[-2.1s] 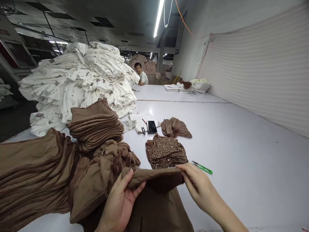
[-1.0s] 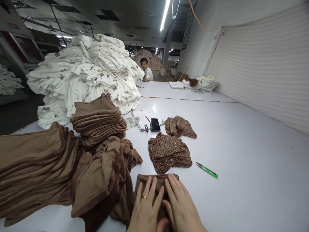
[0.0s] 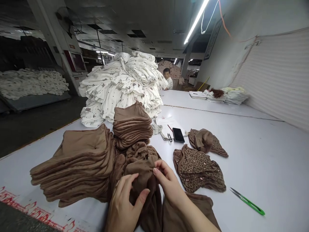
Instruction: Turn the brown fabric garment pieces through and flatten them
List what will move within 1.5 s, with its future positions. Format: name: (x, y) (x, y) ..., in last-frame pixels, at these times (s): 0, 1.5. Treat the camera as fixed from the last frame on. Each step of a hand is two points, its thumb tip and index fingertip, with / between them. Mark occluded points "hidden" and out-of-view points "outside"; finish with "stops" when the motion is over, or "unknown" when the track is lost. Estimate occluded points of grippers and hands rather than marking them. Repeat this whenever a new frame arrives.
brown fabric piece: (142, 184) (188, 230)
left hand: (143, 188)/(138, 177) (165, 199)/(172, 194)

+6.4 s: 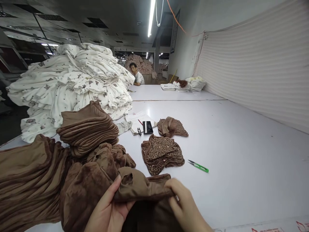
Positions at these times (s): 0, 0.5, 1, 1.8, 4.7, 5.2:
brown fabric piece: (142, 188) (150, 199) (144, 191) stops
brown fabric piece: (87, 192) (87, 192) (87, 192) (76, 207) (117, 202) (134, 194)
right hand: (177, 192)/(167, 189) (185, 216)/(178, 220) unknown

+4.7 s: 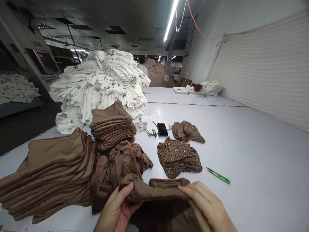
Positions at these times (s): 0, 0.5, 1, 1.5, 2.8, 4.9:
brown fabric piece: (155, 197) (167, 192) (166, 194) (163, 199) (175, 203) (171, 199)
left hand: (133, 183)/(135, 177) (176, 203)/(168, 186) (163, 193)/(161, 207) (155, 188)/(154, 182) (154, 194)/(154, 201) unknown
right hand: (193, 201)/(179, 192) (170, 217)/(176, 204) (174, 204)/(174, 217) (195, 198)/(187, 193) (192, 199)/(190, 199) (169, 195)/(173, 199)

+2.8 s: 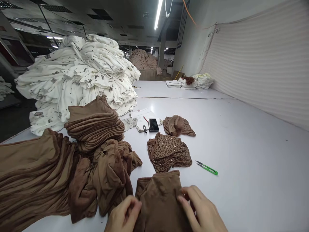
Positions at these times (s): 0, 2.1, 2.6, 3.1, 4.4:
brown fabric piece: (162, 203) (154, 200) (153, 201) (166, 205) (154, 184)
brown fabric piece: (111, 175) (111, 175) (111, 175) (111, 175) (103, 184)
right hand: (178, 198)/(177, 197) (153, 197)/(158, 202) (175, 180)/(167, 187) (181, 198)/(176, 191) (115, 184)/(115, 180)

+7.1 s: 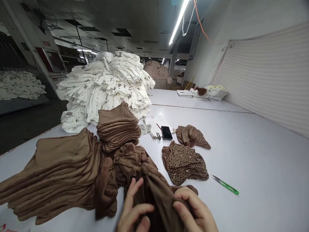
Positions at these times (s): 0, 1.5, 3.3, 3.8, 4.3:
brown fabric piece: (158, 200) (155, 200) (171, 205) (183, 185) (184, 212)
left hand: (143, 210)/(151, 209) (141, 175)/(140, 172) (152, 190)/(157, 187) (157, 196)/(153, 186) (171, 217)/(175, 205)
right hand: (175, 202)/(172, 206) (165, 182)/(164, 179) unknown

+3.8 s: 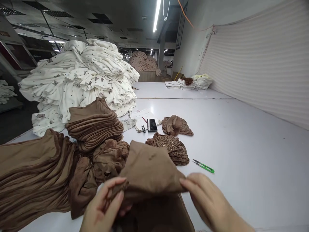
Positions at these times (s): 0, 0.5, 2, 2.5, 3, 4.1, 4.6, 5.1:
brown fabric piece: (151, 174) (156, 198) (149, 192) (152, 194) (145, 185) stops
brown fabric piece: hidden (112, 191) (112, 191) (112, 191) (112, 191) (108, 189) (114, 187) (113, 184)
left hand: (123, 189)/(124, 180) (144, 205)/(149, 193) (132, 179)/(134, 177) unknown
right hand: (192, 196)/(181, 186) (180, 194)/(173, 188) (168, 175)/(172, 175) (167, 170)/(170, 174) (108, 166)/(108, 168) (117, 177)/(114, 183) (116, 180)/(121, 188) (112, 183)/(124, 184)

